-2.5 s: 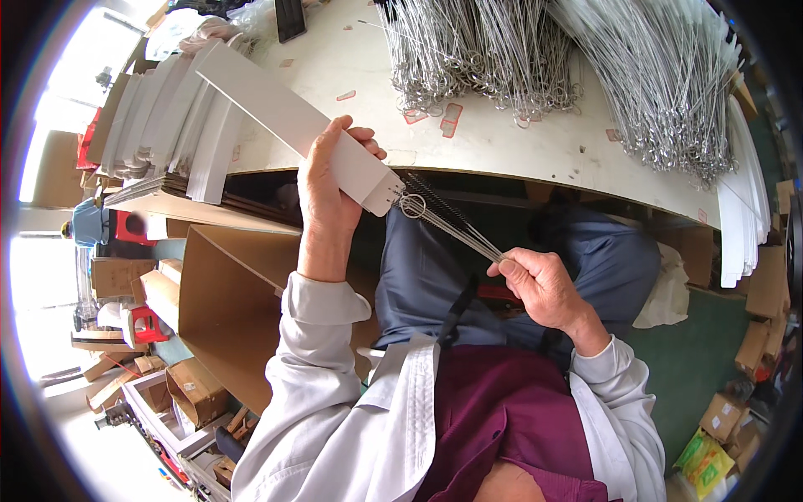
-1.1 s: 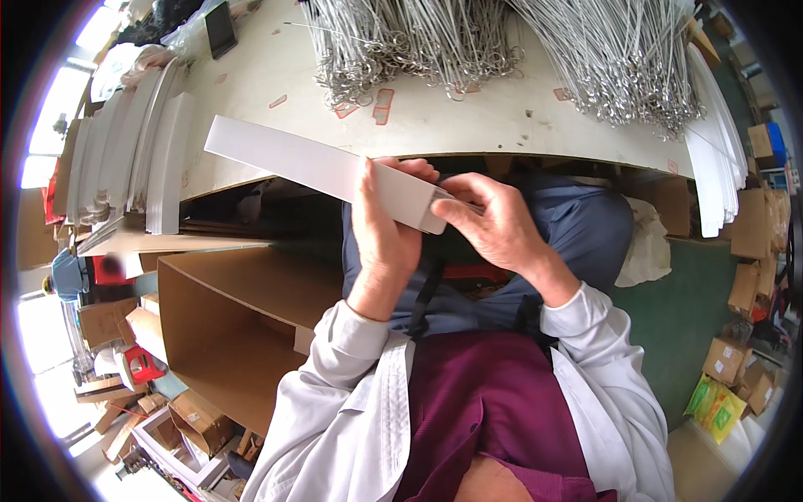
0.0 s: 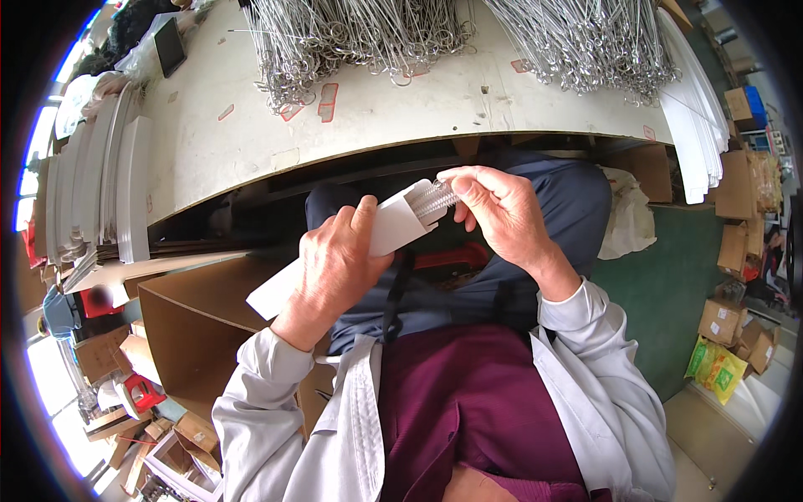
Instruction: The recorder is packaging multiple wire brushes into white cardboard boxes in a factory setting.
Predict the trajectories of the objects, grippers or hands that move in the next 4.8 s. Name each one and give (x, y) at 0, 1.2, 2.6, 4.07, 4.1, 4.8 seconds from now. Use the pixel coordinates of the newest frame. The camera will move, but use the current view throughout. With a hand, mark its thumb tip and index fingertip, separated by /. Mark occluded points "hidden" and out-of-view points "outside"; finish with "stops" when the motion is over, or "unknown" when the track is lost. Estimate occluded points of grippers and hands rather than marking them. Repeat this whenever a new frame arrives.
long white cardboard box: (355, 246) (393, 243) (408, 241) (407, 247) (407, 247) (400, 247)
left hand: (379, 247)/(373, 202) (410, 251)/(388, 213) (434, 255)/(407, 202) (427, 258)/(398, 230) stops
right hand: (450, 188)/(442, 184) (429, 209)/(432, 192) (435, 231)/(434, 233) (421, 222)/(423, 225) (422, 222)/(424, 227) (410, 250)/(411, 220)

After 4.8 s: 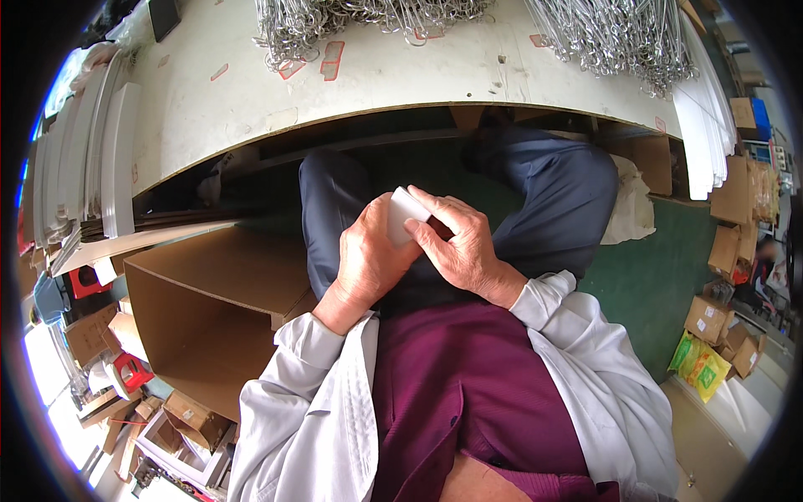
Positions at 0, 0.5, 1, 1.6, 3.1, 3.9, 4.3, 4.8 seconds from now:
long white cardboard box: (401, 218) (376, 232) (130, 168) (115, 141) (116, 159) stops
long white cardboard box: hidden hidden hidden hidden hidden (696, 119) (701, 128) (762, 174)
left hand: (422, 230)/(393, 196) (389, 250)/(373, 220) (156, 173)/(149, 173) (138, 146)/(123, 137) (222, 85)/(218, 80) (222, 83)/(216, 79) (223, 83)/(216, 78) (212, 83)/(205, 73)
right hand: (411, 222)/(413, 190) (432, 166)/(423, 147) (445, 73)/(446, 64) (449, 76)/(448, 69) (659, 39)/(664, 40) (682, 158)/(700, 148) (705, 175)/(721, 169) (738, 172)/(744, 185)

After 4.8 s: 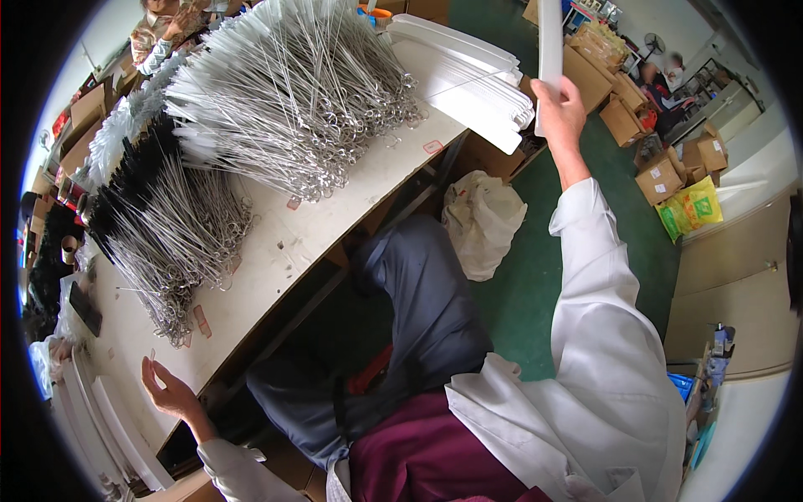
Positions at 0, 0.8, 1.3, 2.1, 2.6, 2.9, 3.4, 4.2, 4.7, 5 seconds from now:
long white cardboard box: (550, 56) (290, 335) (270, 344) (272, 363) (278, 360) (276, 356) (269, 334) (249, 305) stops
left hand: (154, 363)/(145, 356) (313, 339)/(287, 293) (297, 339)/(271, 306) (308, 350)/(286, 314) (309, 349)/(285, 313) (304, 350)/(279, 313) (281, 350)/(249, 315) (263, 322)/(228, 301) (236, 361)/(198, 340) (227, 359)/(193, 339)
right hand: (529, 87)/(548, 85) (338, 317)/(305, 293) (337, 302)/(328, 271) (327, 311)/(328, 309) (331, 330)/(295, 294) (324, 329)/(293, 299) (303, 314)/(275, 289) (289, 300)/(258, 267) (308, 279)/(284, 236) (313, 267)/(290, 226)

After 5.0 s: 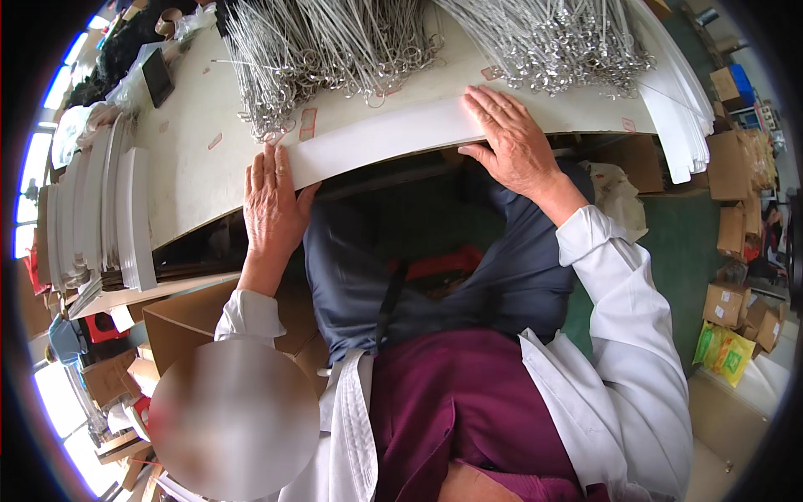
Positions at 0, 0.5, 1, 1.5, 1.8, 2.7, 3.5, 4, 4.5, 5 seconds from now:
long white cardboard box: (376, 138) (392, 224) (392, 229) (400, 272) (405, 272) (403, 265) (413, 261) (416, 258) (416, 258) (408, 256)
left hand: (303, 182)/(280, 143) (411, 234)/(389, 197) (404, 246)/(379, 209) (426, 272)/(400, 219) (429, 275)/(408, 227) (425, 270)/(395, 226) (423, 271)/(404, 238) (428, 268)/(407, 233) (425, 271)/(407, 234) (421, 267)/(398, 231)
right hand: (464, 145)/(469, 94) (444, 183)/(427, 157) (438, 215)/(443, 184) (424, 250)/(423, 248) (426, 255)/(429, 255) (417, 254)/(413, 240) (426, 231)/(426, 238) (430, 232)/(428, 239) (428, 231)/(429, 240) (416, 258)/(414, 223)

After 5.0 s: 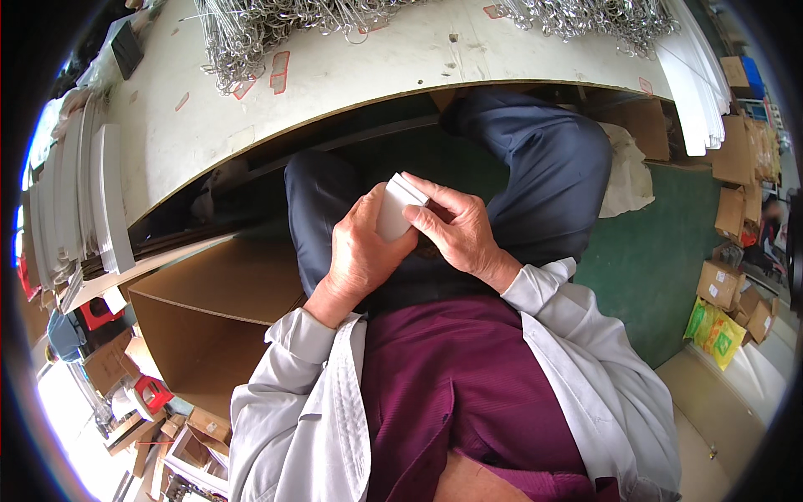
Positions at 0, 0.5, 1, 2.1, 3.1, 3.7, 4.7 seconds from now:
long white cardboard box: (397, 211) (393, 214) (376, 211) (191, 110) (175, 158) (138, 137) (138, 137)
bunch of black-bristled wire brushes: hidden hidden hidden outside (335, 3) (296, 58) (398, 15)
left hand: (412, 223)/(387, 183) (416, 227)/(389, 186) (401, 214)/(379, 181) (189, 138)/(212, 101) (180, 93)/(158, 99) (313, 91)/(334, 99) (370, 128)/(400, 140)
right hand: (406, 212)/(404, 173) (401, 221)/(398, 178) (391, 206)/(382, 179) (361, 43)/(377, 48) (367, 66)/(385, 80) (369, 112)/(383, 121) (376, 41)/(336, 76)

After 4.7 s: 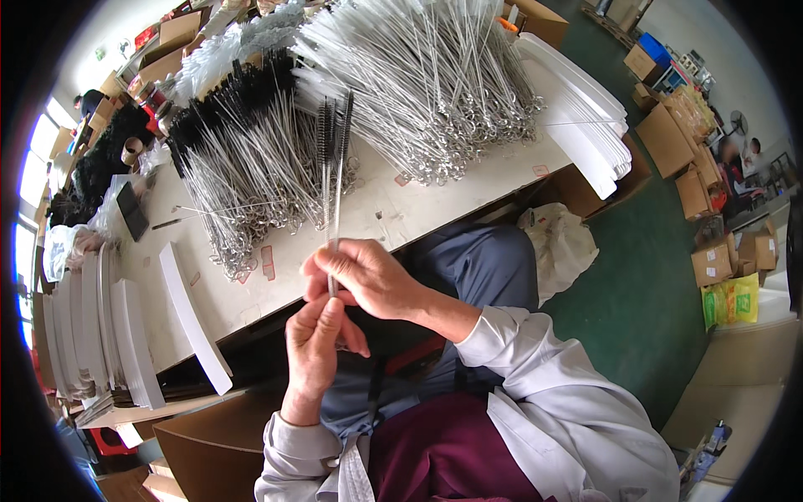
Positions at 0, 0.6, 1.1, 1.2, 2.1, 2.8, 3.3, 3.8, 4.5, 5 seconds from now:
bunch of black-bristled wire brushes: (333, 220) (519, 146) (515, 88) (500, 63) (476, 56) (481, 54) (345, 160) (344, 234) (361, 266) (372, 279)
bunch of white-bristled wire brushes: hidden (432, 61) (461, 47) (457, 43) outside (207, 17) (330, 180) (339, 250) (357, 270) (371, 282)
left hand: (335, 303)/(358, 305) (417, 126)/(427, 106) (431, 76)/(424, 75) (426, 65)/(421, 65) outside unknown
right hand: (322, 248)/(306, 271) (514, 147)/(484, 161) (508, 85)/(485, 100) (490, 60)/(470, 76) (468, 51)/(447, 68) (473, 54)/(454, 75) (363, 174)/(344, 205) (369, 263)/(361, 284) (383, 283)/(367, 286) (388, 292)/(382, 306)

